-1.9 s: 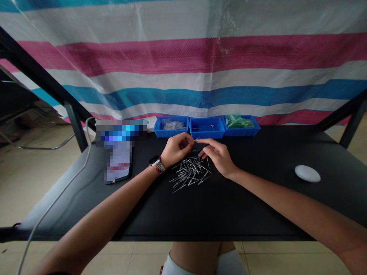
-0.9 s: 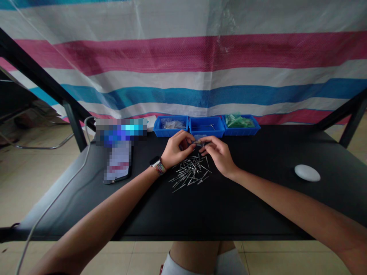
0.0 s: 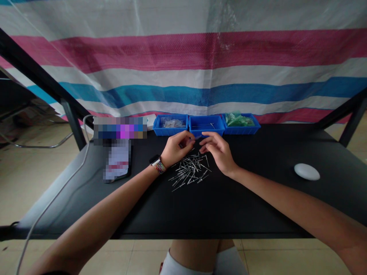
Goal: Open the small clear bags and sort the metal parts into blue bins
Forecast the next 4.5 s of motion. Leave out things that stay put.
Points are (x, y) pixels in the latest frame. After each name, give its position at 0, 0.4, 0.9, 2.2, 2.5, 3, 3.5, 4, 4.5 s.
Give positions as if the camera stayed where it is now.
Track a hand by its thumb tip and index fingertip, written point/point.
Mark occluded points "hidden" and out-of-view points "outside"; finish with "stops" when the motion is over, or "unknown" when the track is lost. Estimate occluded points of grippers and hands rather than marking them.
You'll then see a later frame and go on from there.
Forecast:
small clear plastic bag: (196, 139) (196, 140) (197, 139) (197, 134) (196, 133) (176, 123) (176, 122) hidden hidden
thin metal pin: hidden hidden hidden hidden hidden hidden hidden (225, 164) (214, 155)
left hand: (194, 143)/(193, 142) (191, 143)/(193, 136) (194, 139)/(192, 133) (193, 139)/(194, 138) (192, 138)/(192, 135) (174, 126)/(175, 118) (179, 133)/(184, 133) (186, 140)/(191, 143) (197, 146)/(197, 145)
right hand: (206, 144)/(202, 137) (205, 145)/(201, 139) (205, 146)/(200, 138) (206, 146)/(201, 139) (205, 147)/(200, 142) (205, 147)/(201, 147) (215, 136)/(208, 141) (228, 168)/(227, 160) (201, 151)/(201, 149)

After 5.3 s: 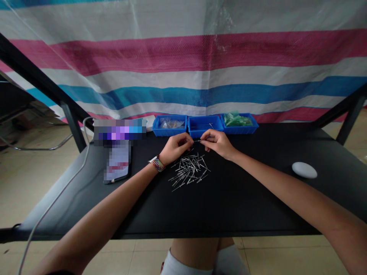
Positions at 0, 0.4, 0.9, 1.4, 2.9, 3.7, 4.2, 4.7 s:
thin metal pin: (197, 141) (198, 141) (202, 126) (202, 126) hidden hidden hidden hidden
thin metal pin: hidden hidden hidden hidden (197, 141) (197, 142) (196, 141) (206, 120)
right hand: (200, 143)/(202, 141) (202, 141)/(206, 140) (215, 127)/(215, 129) (199, 152)/(191, 156) (202, 142)/(202, 143) (202, 140)/(203, 143) (201, 143)/(201, 143) (212, 130)/(208, 125)

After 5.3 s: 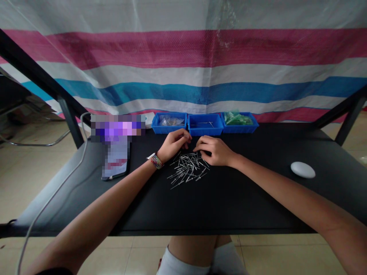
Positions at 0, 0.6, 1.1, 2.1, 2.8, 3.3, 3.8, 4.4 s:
thin metal pin: hidden hidden hidden (198, 140) (197, 140) (197, 139) (197, 139) (211, 124)
left hand: (191, 137)/(191, 140) (191, 138)/(191, 141) (192, 138)/(191, 142) (196, 144)/(194, 144) (196, 142)/(193, 144) stops
right hand: (201, 152)/(194, 154) (198, 153)/(196, 156) (199, 152)/(196, 155) (200, 140)/(201, 139) (200, 142)/(202, 140) (200, 142)/(203, 139) (200, 141)/(202, 141) (215, 125)/(211, 122)

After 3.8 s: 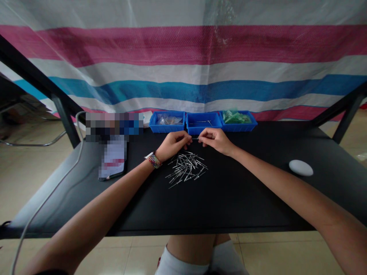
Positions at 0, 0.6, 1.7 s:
thin metal pin: (195, 138) (209, 123) hidden
right hand: (198, 140)/(200, 140) (213, 123)/(209, 121) (194, 154)/(193, 155)

